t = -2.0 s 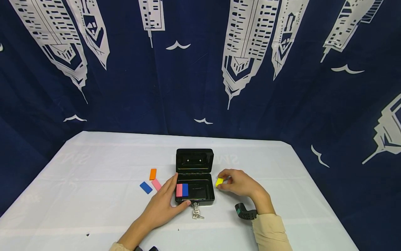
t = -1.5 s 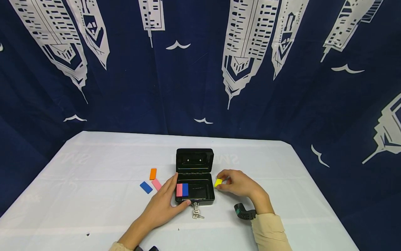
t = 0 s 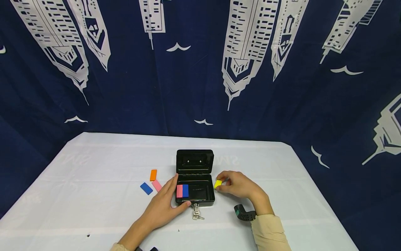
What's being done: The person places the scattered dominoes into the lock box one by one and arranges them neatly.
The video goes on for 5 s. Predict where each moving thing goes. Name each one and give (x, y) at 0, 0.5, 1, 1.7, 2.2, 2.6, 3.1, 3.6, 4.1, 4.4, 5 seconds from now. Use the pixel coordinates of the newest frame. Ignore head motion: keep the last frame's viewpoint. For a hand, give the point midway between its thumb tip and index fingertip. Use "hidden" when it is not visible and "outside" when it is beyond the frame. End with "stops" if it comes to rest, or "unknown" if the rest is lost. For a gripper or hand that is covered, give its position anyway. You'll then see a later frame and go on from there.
yellow domino: (218, 184) (218, 184) (218, 184) (218, 184) (218, 184) (218, 184) (218, 184) (218, 182) (217, 178) (214, 179) (206, 180)
right hand: (222, 186) (222, 186) (222, 186) (222, 185) (222, 186) (222, 186) (222, 186) (222, 184) (221, 180) (218, 180) (209, 181)

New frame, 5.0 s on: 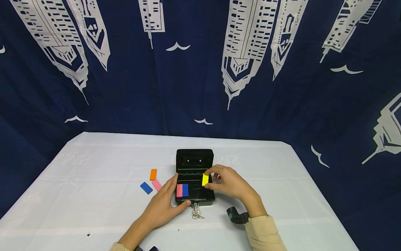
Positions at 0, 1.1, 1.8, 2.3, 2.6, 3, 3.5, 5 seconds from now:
yellow domino: (206, 180) (195, 185) (192, 189) stops
right hand: (209, 181) (199, 187) (196, 190) (196, 191) (195, 190) (197, 184) (208, 184) (210, 181)

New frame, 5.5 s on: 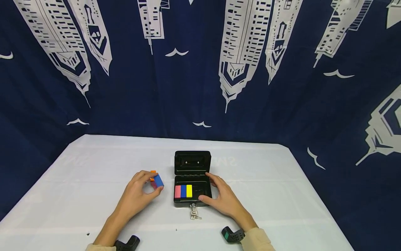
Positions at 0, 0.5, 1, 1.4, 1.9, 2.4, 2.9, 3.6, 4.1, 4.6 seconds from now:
blue domino: (159, 181) (183, 180) (195, 184) (200, 187) (204, 189) stops
left hand: (165, 182) (188, 181) (201, 184) (206, 186) (210, 188) (212, 190) (211, 189) (196, 183) (178, 175) (161, 171)

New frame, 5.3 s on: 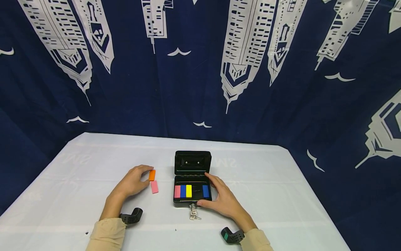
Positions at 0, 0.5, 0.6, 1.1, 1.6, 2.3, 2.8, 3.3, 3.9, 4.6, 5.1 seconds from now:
orange domino: (152, 175) (152, 174) (152, 173) (159, 170) (169, 171) (184, 177) (194, 184) (200, 188) (200, 191) stops
left hand: (155, 175) (157, 173) (157, 172) (163, 168) (172, 170) (189, 177) (199, 184) (204, 188) (203, 191) (204, 192) (201, 188)

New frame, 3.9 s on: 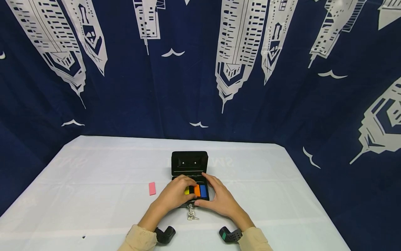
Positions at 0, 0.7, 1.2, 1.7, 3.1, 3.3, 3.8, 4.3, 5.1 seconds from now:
pink domino: (152, 188) (152, 188) (152, 188) (152, 188) (152, 188) (152, 188) (153, 185) (155, 181) (174, 178)
left hand: (201, 191) (201, 192) (198, 188) (184, 179) (157, 190) (156, 190) (158, 188) (161, 184) (178, 179)

